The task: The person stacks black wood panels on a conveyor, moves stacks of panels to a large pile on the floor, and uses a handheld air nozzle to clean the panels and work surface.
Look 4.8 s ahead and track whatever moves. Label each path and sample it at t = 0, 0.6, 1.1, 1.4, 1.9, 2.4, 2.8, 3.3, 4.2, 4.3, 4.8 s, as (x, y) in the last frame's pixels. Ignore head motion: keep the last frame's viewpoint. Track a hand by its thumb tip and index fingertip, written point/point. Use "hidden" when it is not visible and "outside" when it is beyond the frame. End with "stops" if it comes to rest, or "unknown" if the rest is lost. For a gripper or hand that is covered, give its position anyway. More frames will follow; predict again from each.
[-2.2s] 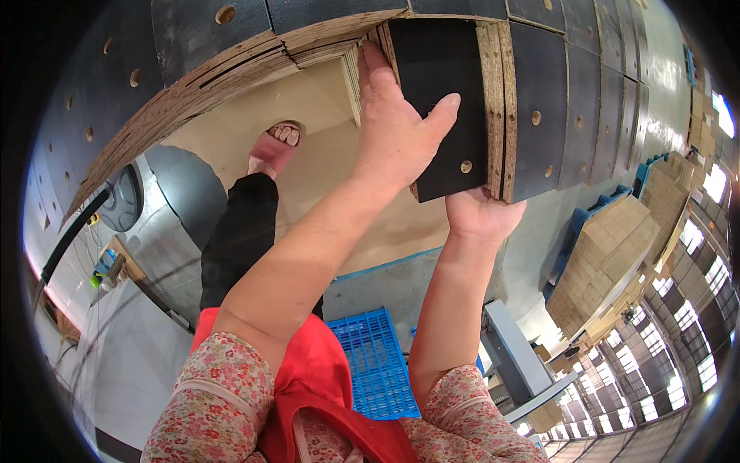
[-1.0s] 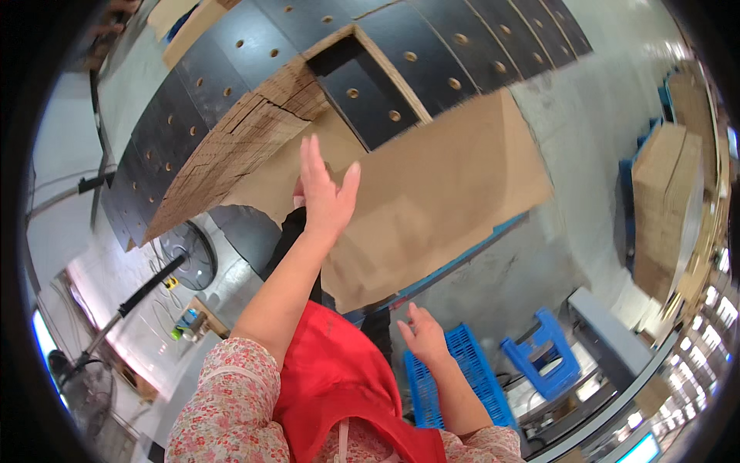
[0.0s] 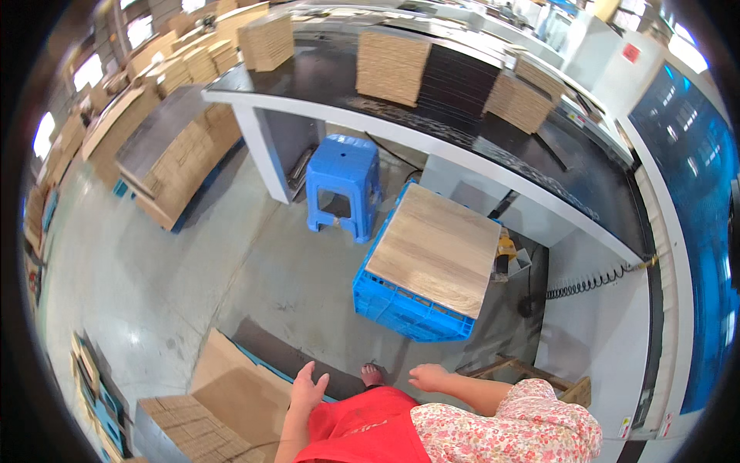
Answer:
black panel with two drilled holes: hidden hidden hidden hidden (595, 144) (595, 144) (595, 144) (585, 142) (567, 152) stops
left hand: (326, 378)/(311, 364) (386, 322)/(386, 302) (397, 302)/(397, 288) (479, 271)/(480, 256) (536, 184)/(525, 165) (541, 173)/(533, 155) (546, 179)/(540, 158) (553, 180)/(551, 164) (564, 183)/(559, 160) stops
right hand: (409, 384)/(412, 380) (433, 383)/(437, 384) (428, 380)/(432, 382) (466, 382)/(468, 381) (569, 345)/(568, 343) (615, 231)/(615, 226) (595, 179)/(597, 170) (589, 152)/(587, 150) (567, 146)/(564, 137) (551, 119)/(550, 105) (532, 86)/(530, 78)

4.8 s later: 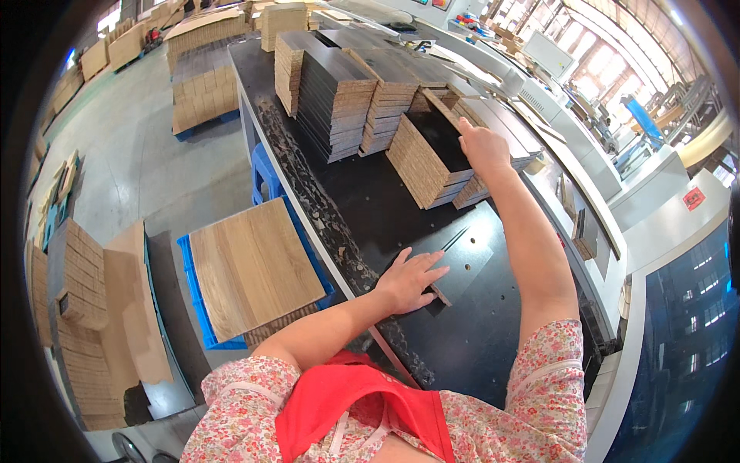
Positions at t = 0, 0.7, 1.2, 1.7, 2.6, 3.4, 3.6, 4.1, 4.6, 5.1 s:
plain black panel: (449, 113) (542, 325) (551, 344) (588, 337) (592, 331) (587, 324) (585, 328) (587, 327) (592, 346) hidden
left hand: (430, 296)/(446, 268) (421, 290)/(439, 263) (409, 284)/(431, 258) (401, 282)/(424, 257) (435, 286)/(447, 257) (429, 289)/(440, 254) (425, 291)/(439, 254) (428, 294)/(439, 253) (369, 216)/(363, 189) (336, 162)/(307, 130)
right hand: (459, 141)/(467, 131) (543, 343)/(539, 342) (537, 351)/(538, 348) (581, 341)/(582, 341) (586, 328)/(591, 348) (586, 325)/(588, 340) (586, 328)/(586, 341) (580, 328)/(587, 334) (551, 268)/(546, 267) (358, 172)/(361, 161)

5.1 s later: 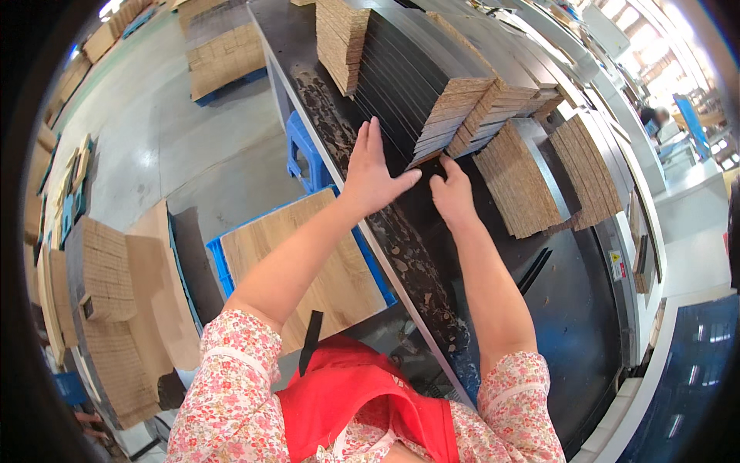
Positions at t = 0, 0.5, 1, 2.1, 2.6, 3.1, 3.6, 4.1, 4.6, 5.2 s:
tall stack of black-edged panels: (422, 87) (404, 85) (414, 109) (537, 198) (485, 150) stops
tall stack of raw-edged black panels: (342, 42) (342, 42) (342, 42) (342, 42) (357, 42) (356, 47) (340, 66) (385, 117) (465, 197) (484, 238)
left hand: (411, 168)/(368, 118) (379, 164)/(348, 112) (373, 154)/(375, 141) (398, 149)/(396, 131) (293, 16)/(313, 26) (321, 7)/(341, 25) (323, 35)/(349, 51) (328, 75)/(357, 79) (365, 143)/(391, 151) (300, 301)/(303, 297)
right hand: (433, 175)/(436, 159) (413, 182)/(427, 156) (413, 201)/(430, 171) (487, 293)/(505, 275) (497, 314)/(520, 300) (497, 322)/(521, 308) (490, 315)/(515, 301) (487, 300)/(507, 285) (501, 293)/(512, 276) (519, 274)/(511, 256)

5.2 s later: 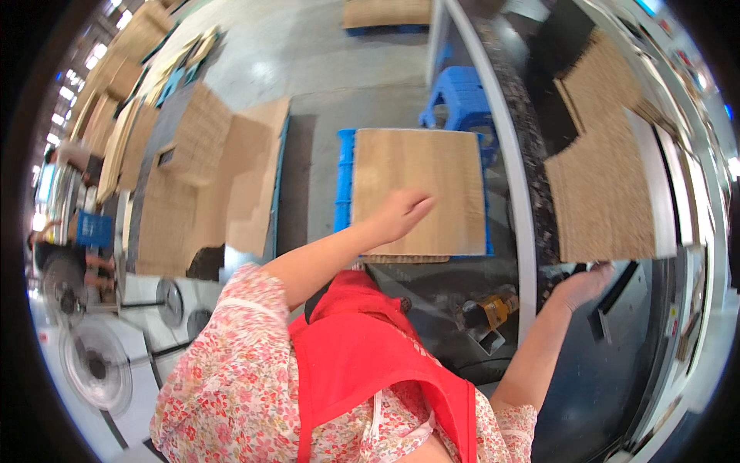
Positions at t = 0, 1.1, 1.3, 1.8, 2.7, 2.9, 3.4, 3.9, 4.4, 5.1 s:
double stack of raw-edged black panels: outside outside outside outside outside outside outside (512, 11) (511, 3) (540, 37)
left hand: (427, 201)/(427, 202) (256, 122)/(260, 127) (272, 87)/(277, 92) outside outside outside (517, 13)/(519, 20) (532, 35)/(531, 44) (520, 13)/(528, 25) (532, 39)/(547, 55)
right hand: (607, 268)/(604, 253) (433, 86)/(452, 94) (436, 64)/(449, 72) outside/(470, 4) outside outside outside/(479, 13) (463, 6)/(472, 29) (468, 15)/(474, 37) (489, 42)/(490, 75)

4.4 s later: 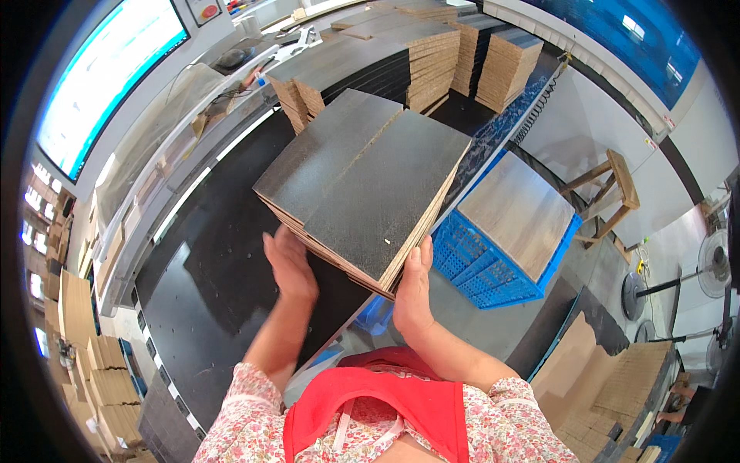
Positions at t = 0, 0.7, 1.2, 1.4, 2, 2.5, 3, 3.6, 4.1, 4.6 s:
double stack of raw-edged black panels: (364, 185) (423, 125) (459, 91) (463, 87) (471, 74) (471, 83) stops
double stack of black-edged panels: (341, 72) (341, 72) (341, 72) (341, 72) (341, 72) (341, 72) (341, 72) (339, 89) (338, 89) (349, 114)
left hand: (281, 223)/(295, 206) (356, 170)/(346, 160) (403, 124)/(384, 123) (412, 118)/(397, 118) (427, 116)/(407, 112) (386, 174)/(376, 162) (349, 175)/(305, 167) (258, 137)/(271, 133) (286, 109)/(309, 118) (308, 172)/(324, 169)
right hand: (408, 251)/(420, 232) (454, 186)/(460, 184) (488, 140)/(482, 141) (493, 134)/(486, 135) (493, 115)/(488, 124) (503, 142)/(493, 145) (423, 149)/(426, 133) (399, 144)/(407, 132) (385, 141)/(389, 140) (420, 148)/(405, 151)

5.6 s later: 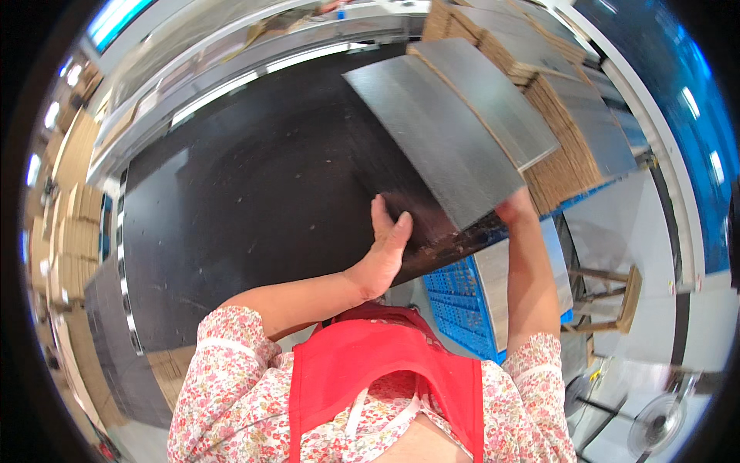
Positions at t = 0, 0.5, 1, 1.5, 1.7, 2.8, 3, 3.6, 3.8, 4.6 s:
double stack of black-edged panels: (449, 139) (471, 136) (509, 165) stops
left hand: (397, 213)/(382, 199) (405, 197)/(408, 179) (450, 318)/(463, 309) (518, 233)/(523, 202) (522, 235)/(525, 203) (588, 272)/(584, 260) (615, 230)/(614, 219) (598, 159)/(592, 150) (595, 159)/(589, 149) (592, 159)/(590, 159)
right hand: (506, 152)/(486, 150) (524, 223)/(510, 212) (493, 344)/(484, 342) (556, 410)/(549, 410) (562, 392)/(556, 389) (614, 303)/(610, 300) (615, 271)/(611, 269) (631, 184)/(627, 185) (625, 156)/(622, 158) (614, 153)/(613, 152)

